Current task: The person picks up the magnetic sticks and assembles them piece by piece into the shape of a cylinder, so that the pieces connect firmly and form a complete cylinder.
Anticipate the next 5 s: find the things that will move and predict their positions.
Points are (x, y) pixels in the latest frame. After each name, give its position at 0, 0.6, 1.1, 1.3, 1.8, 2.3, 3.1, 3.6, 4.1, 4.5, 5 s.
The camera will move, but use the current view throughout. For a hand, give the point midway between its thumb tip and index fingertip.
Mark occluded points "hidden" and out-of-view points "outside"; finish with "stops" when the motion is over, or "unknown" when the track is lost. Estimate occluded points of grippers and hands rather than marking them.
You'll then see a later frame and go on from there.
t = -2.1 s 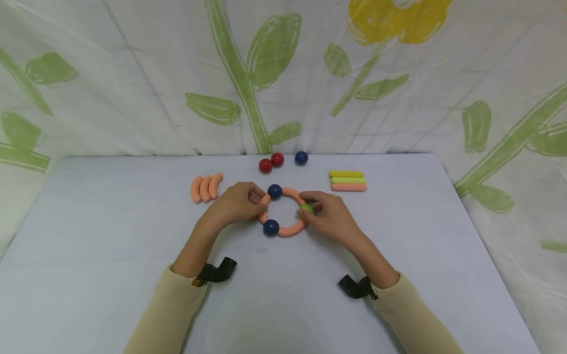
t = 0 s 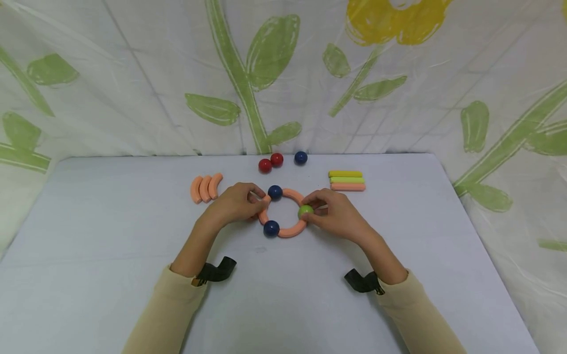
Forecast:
straight peach magnetic stick: (348, 187) (348, 187) (348, 187) (347, 187) (347, 190) (347, 193) (301, 174) (277, 175) (275, 177) stops
right hand: (299, 212) (301, 209) (328, 188) (334, 190) (339, 190) (335, 192) (296, 172) (272, 174) (271, 179) stops

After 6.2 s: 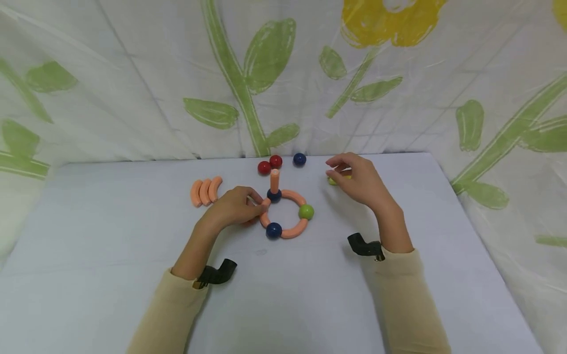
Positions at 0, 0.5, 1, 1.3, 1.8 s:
light green magnetic stick: (342, 181) (344, 180) (345, 186) (343, 192) (307, 177)
right hand: (324, 170) (333, 180) (337, 187) (338, 192) (306, 182)

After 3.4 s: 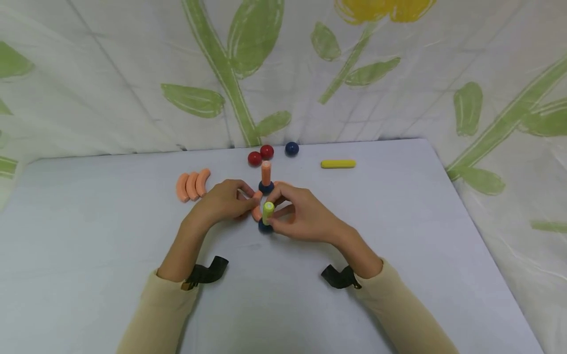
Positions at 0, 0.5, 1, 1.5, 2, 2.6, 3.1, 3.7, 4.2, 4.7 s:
yellow magnetic stick: (338, 164) (338, 164) (338, 164) (338, 164) (339, 171) (322, 171) (317, 183) (303, 193) stops
right hand: (266, 217) (263, 219) (262, 218) (319, 168) (335, 172) (318, 175) (314, 186) (298, 199) stops

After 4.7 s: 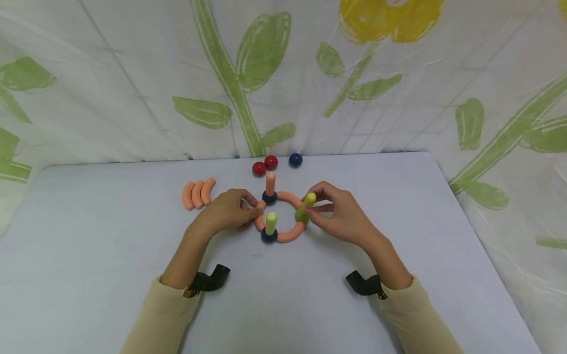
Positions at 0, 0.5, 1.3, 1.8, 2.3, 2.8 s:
right hand: (302, 207) (300, 210) (300, 212) (307, 212) (303, 165) (289, 163)

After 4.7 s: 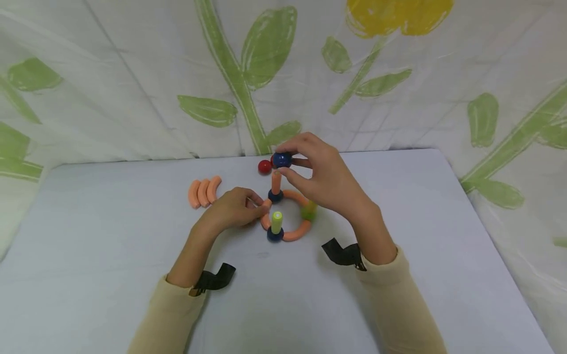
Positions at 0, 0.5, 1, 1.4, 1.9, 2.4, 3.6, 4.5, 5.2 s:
red magnetic ball: (277, 159) (277, 159) (277, 159) (277, 159) (277, 159) (277, 159) (278, 160) (289, 166) (301, 161)
right hand: (275, 165) (269, 171) (270, 171) (269, 171) (273, 164) (300, 138) (271, 165) (281, 170) (295, 163)

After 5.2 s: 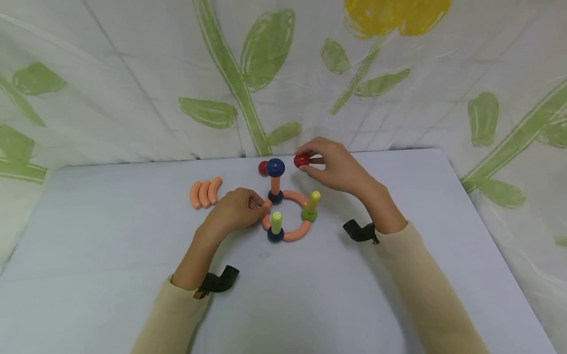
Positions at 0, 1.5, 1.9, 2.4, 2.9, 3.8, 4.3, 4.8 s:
red magnetic ball: (301, 161) (275, 211) stops
left hand: (262, 209) (260, 209) (261, 209) (261, 210) (262, 209) (263, 210) (261, 208) (238, 192)
right hand: (295, 163) (267, 220) (268, 220) (267, 221) (275, 209) (316, 200) (306, 214) (305, 216)

